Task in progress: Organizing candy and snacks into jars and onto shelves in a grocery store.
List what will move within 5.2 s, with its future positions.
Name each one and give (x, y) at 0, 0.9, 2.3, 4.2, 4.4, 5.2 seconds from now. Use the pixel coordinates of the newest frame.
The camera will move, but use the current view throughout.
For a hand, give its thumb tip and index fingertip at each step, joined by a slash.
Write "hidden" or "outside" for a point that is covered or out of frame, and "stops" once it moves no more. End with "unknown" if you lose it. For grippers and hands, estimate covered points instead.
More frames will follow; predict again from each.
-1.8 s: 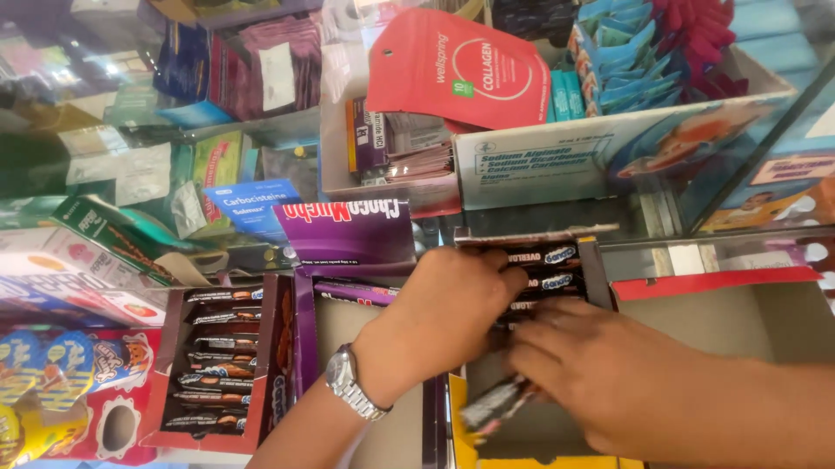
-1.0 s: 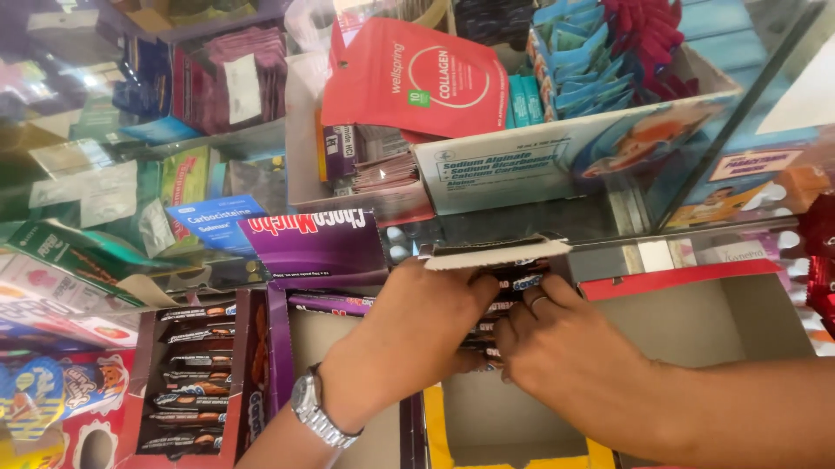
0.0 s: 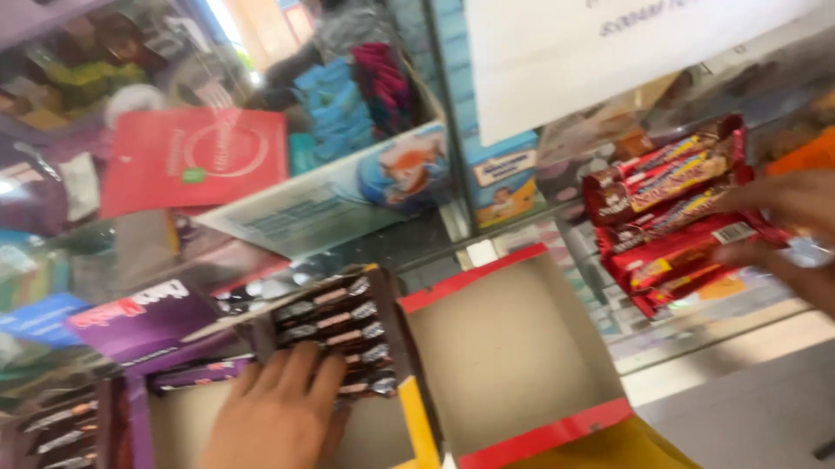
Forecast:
red Beng-Beng bar: (681, 250) (580, 325) hidden (509, 343) (515, 348) (520, 365)
red Beng-Beng bar: (685, 284) (685, 284) (700, 353) hidden hidden hidden
red cardboard display box: (511, 358) (511, 358) (552, 402) (554, 399) (557, 399) (569, 417)
left hand: (332, 410)/(333, 353) (457, 390)/(443, 347) (550, 416)/(548, 373) (555, 431)/(561, 374) (568, 456)/(567, 379) (564, 442)/(561, 392)
right hand: (713, 268)/(712, 204) (624, 357)/(585, 303) (729, 367)/(727, 328) (695, 466)/(650, 415) unknown

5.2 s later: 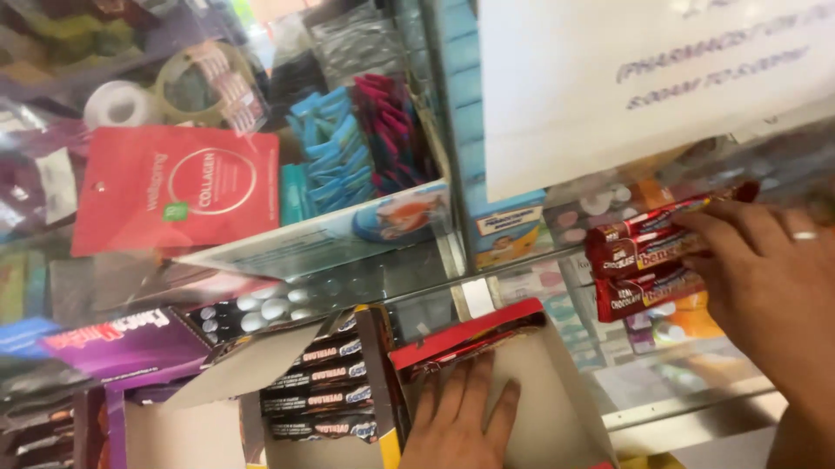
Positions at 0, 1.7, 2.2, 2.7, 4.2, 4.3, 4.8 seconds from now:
red Beng-Beng bar: (470, 348) (452, 339) stops
red Beng-Beng bar: hidden (470, 382) (466, 375) (467, 365) (445, 356) stops
red Beng-Beng bar: (659, 246) (659, 246) hidden hidden (453, 381) stops
red Beng-Beng bar: (659, 219) (659, 219) (659, 219) (659, 219) (659, 219) (659, 219) (640, 243)
red cardboard display box: (502, 397) (502, 397) (502, 397) (502, 397) (488, 393) (490, 395) (485, 387)
left hand: (502, 428)/(508, 379) (526, 453)/(535, 409) (523, 444)/(530, 400) (513, 433)/(527, 387) (513, 446)/(511, 398) (511, 447)/(510, 397) (506, 441)/(508, 392)
right hand: (689, 263)/(672, 220) (580, 381)/(536, 344) unknown

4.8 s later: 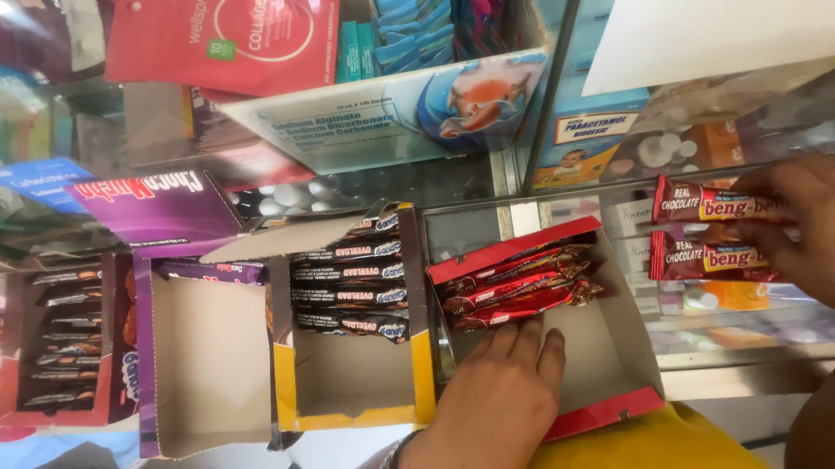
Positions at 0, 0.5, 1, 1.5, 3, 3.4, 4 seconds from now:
red Beng-Beng bar: (524, 309) (509, 303) (461, 300) stops
red Beng-Beng bar: (733, 203) (708, 279) (502, 322) (531, 315) (569, 306) (556, 315) (737, 245)
red Beng-Beng bar: (724, 258) (724, 258) (724, 258) (724, 258) (757, 273) (705, 322) (545, 337)
left hand: (539, 379)/(551, 333) (537, 380)/(547, 333) (545, 387)/(543, 358) (541, 383)/(537, 354) (541, 377)/(542, 335) (541, 393)/(539, 367) (544, 378)/(554, 343)
right hand: (744, 228)/(751, 188) (713, 323)/(706, 277) (540, 337)/(523, 304) (594, 337)/(561, 299) (768, 296)/(782, 261) (739, 356)/(701, 293) (662, 381)/(622, 313)

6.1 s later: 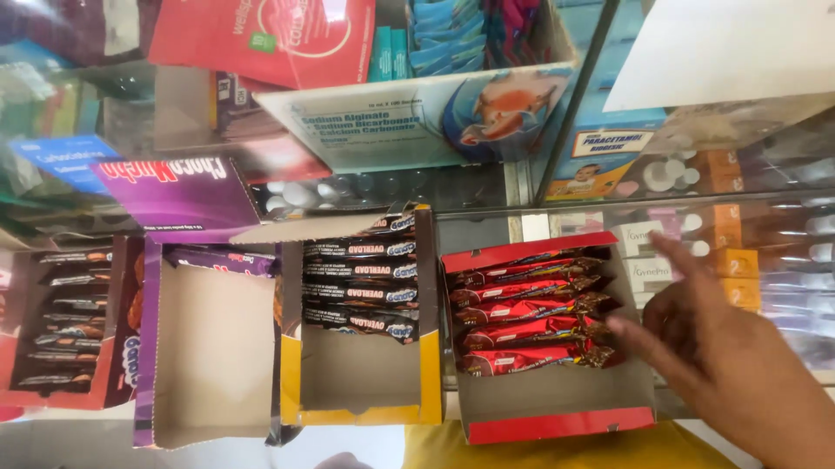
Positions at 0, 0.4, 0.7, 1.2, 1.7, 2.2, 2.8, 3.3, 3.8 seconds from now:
red cardboard display box: (548, 339) (604, 345) (707, 303) (740, 301) (711, 290) (776, 249) stops
yellow and brown Overload display box: (361, 318) (361, 318) (328, 320) (406, 326) (551, 338) (606, 294) stops
purple Choco Mucho display box: (211, 343) (211, 343) (211, 343) (211, 343) (211, 343) (211, 343) (262, 333) (339, 305) (305, 307)
right hand: (623, 323)/(664, 238) (690, 324)/(700, 277) (809, 303)/(817, 291) (767, 422)/(810, 382) outside/(830, 419) (738, 467)/(755, 463) outside/(326, 411) (398, 399)/(429, 359) (256, 305)/(249, 237)

